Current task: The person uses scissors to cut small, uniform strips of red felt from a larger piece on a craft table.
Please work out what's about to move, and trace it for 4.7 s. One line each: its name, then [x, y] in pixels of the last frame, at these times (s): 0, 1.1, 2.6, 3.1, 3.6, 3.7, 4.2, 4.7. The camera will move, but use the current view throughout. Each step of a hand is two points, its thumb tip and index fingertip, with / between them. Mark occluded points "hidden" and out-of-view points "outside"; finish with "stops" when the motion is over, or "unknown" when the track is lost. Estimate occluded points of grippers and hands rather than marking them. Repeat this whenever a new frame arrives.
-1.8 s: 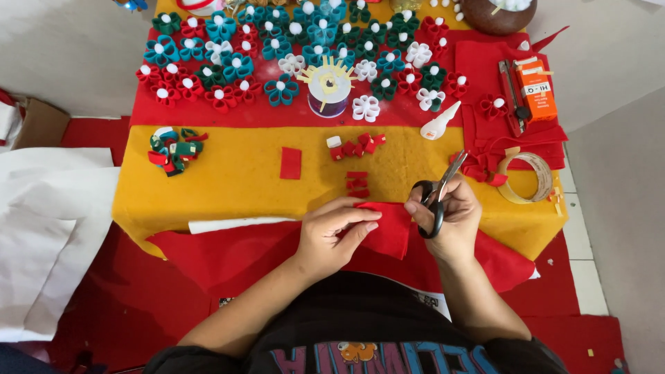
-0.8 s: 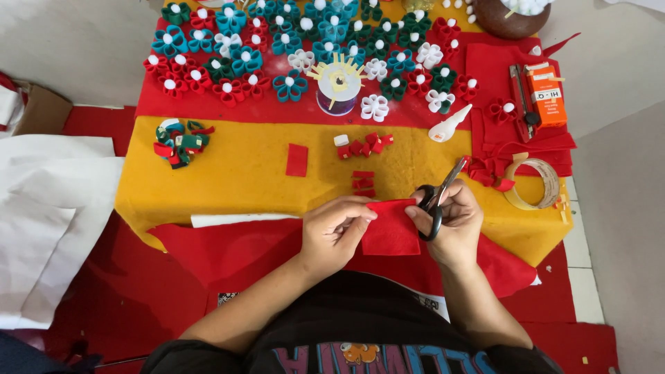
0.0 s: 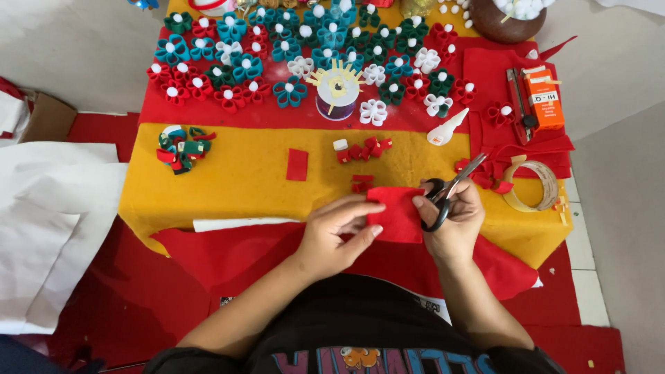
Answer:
black-handled scissors: [447, 192] [450, 189] [408, 249] [408, 242] [426, 237] [434, 237] [438, 228] [440, 230]
large red felt piece: [395, 214] [396, 212] [385, 203] [387, 205] [414, 199] [423, 198] [428, 190] [427, 196]
left hand: [377, 227]/[379, 206] [362, 223]/[370, 191] [393, 228]/[386, 199] [392, 226]/[387, 203] [417, 219]/[425, 199] [426, 218]/[435, 196] [431, 208]/[439, 171] [432, 216]/[442, 172]
right hand: [411, 195]/[443, 197] [413, 194]/[445, 192] [410, 297]/[384, 241] [412, 287]/[396, 253] [433, 274]/[411, 245] [443, 274]/[414, 241] [441, 260]/[425, 241] [447, 261]/[421, 235]

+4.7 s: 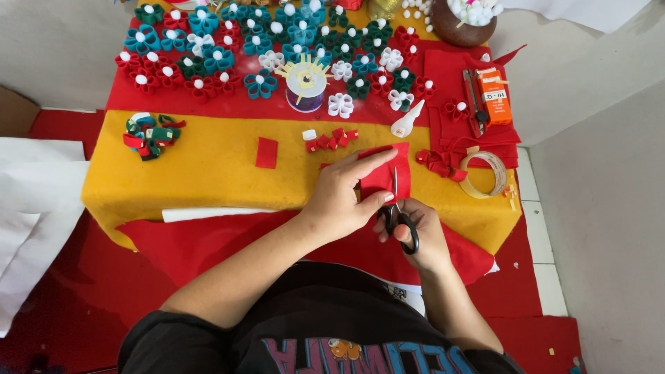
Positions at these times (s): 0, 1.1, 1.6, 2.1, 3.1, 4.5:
black-handled scissors: [397, 208] [403, 205] [407, 203] [409, 197] [413, 183] [367, 125]
large red felt piece: [383, 173] [391, 174] [394, 175] [395, 170] [398, 164] [331, 156]
left hand: [389, 194]/[396, 150] [395, 180]/[384, 195] [403, 176]/[389, 199] [403, 170]/[392, 189] [408, 156]/[398, 171] [338, 169]/[319, 168]
right hand: [401, 233]/[382, 215] [405, 229]/[389, 214] [406, 224]/[389, 204] [404, 208]/[391, 193] [408, 195]/[402, 187] [347, 145]/[364, 83]

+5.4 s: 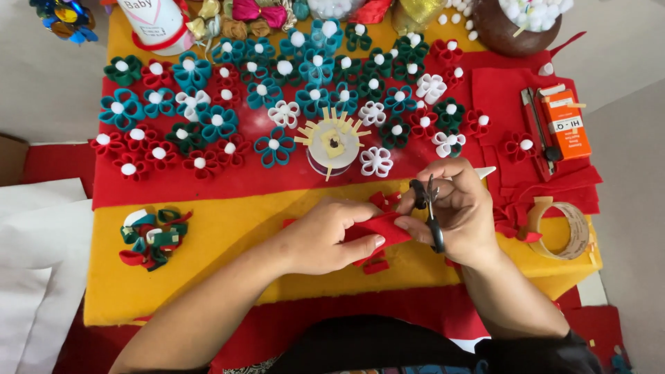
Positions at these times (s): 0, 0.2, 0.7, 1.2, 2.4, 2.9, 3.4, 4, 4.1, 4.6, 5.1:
black-handled scissors: [430, 208] [423, 209] [463, 182] [462, 269] [431, 260] [420, 257] [414, 253] [449, 241] [454, 233] [464, 241] [471, 245]
large red felt piece: [378, 232] [377, 239] [403, 218] [366, 169] [372, 217] [371, 222] [362, 213] [330, 228] [321, 248] [368, 265] [379, 259]
left hand: [378, 241]/[383, 234] [379, 244]/[367, 248] [376, 227]/[394, 223] [347, 190]/[371, 178] [360, 239]/[390, 211] [363, 249]/[393, 212] [355, 243]/[380, 197] [332, 253]/[352, 216] [326, 272]/[344, 233] [365, 284]/[380, 258] [375, 278]/[389, 247]
right hand: [397, 227]/[424, 176] [386, 231]/[414, 177] [418, 189]/[460, 159] [452, 304]/[477, 269] [439, 305]/[429, 260] [429, 294]/[425, 269] [419, 293]/[416, 259] [448, 284]/[459, 240] [448, 259]/[478, 224] [455, 270]/[487, 236] [460, 278]/[489, 241]

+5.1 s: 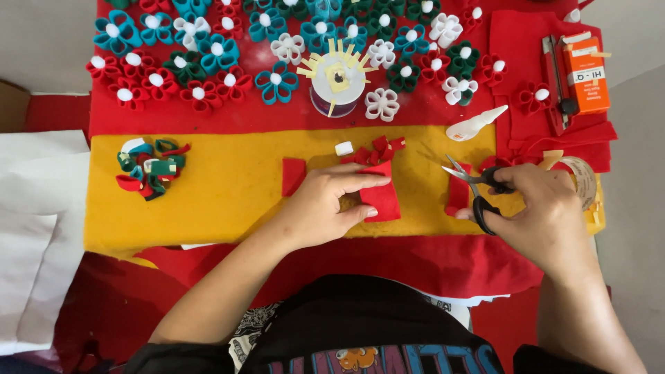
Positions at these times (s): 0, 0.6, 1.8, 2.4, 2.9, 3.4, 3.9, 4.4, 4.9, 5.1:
black-handled scissors: [475, 184] [438, 237] [442, 227] [445, 225] [446, 226] [445, 231] [443, 229] [446, 231] [449, 235] [448, 240]
large red felt piece: [378, 192] [389, 195] [391, 194] [392, 194] [392, 198] [390, 201] [389, 198] [389, 201] [394, 207] [394, 212]
left hand: [372, 212]/[389, 179] [381, 228]/[408, 194] [384, 229]/[415, 192] [376, 218]/[415, 191] [378, 225]/[412, 194] [378, 237]/[413, 192] [378, 235]/[413, 190] [378, 237]/[414, 191] [381, 245]/[417, 197] [382, 253]/[420, 202]
right hand: [460, 217]/[494, 180] [449, 277]/[430, 236] [450, 272]/[446, 233] [456, 273]/[449, 230] [458, 273]/[452, 232] [456, 278]/[450, 235] [456, 275]/[457, 236] [458, 280]/[463, 232] [468, 283]/[471, 236] [467, 290]/[458, 237]

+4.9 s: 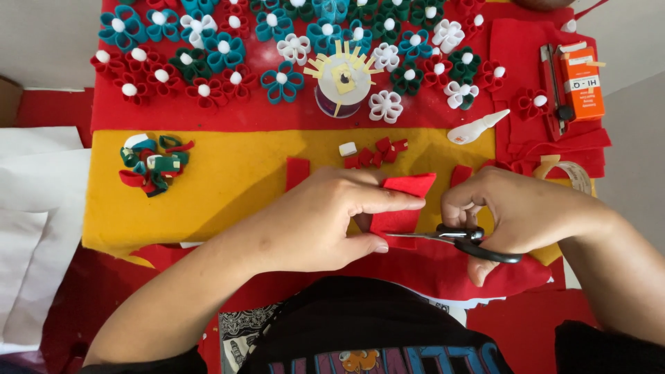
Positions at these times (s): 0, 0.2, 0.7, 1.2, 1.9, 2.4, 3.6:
black-handled scissors: [451, 239] [450, 243] [444, 240] [447, 242] [436, 243] [433, 245] [445, 221]
large red felt piece: [400, 210] [401, 215] [396, 210] [400, 213] [394, 215] [396, 215] [342, 195]
short red felt strip: hidden hidden [400, 246] [403, 250] [398, 252] [401, 256] [348, 230]
left hand: [387, 247]/[423, 201] [389, 255]/[426, 206] [386, 252]/[419, 202] [388, 256]/[423, 207] [387, 260]/[417, 207] [388, 264]/[420, 210] [342, 240]/[360, 191]
right hand: [469, 286]/[471, 240] [468, 292]/[459, 241] [459, 287]/[459, 239] [463, 290]/[472, 247] [454, 282]/[466, 248] [450, 280]/[454, 246] [463, 273]/[450, 224]

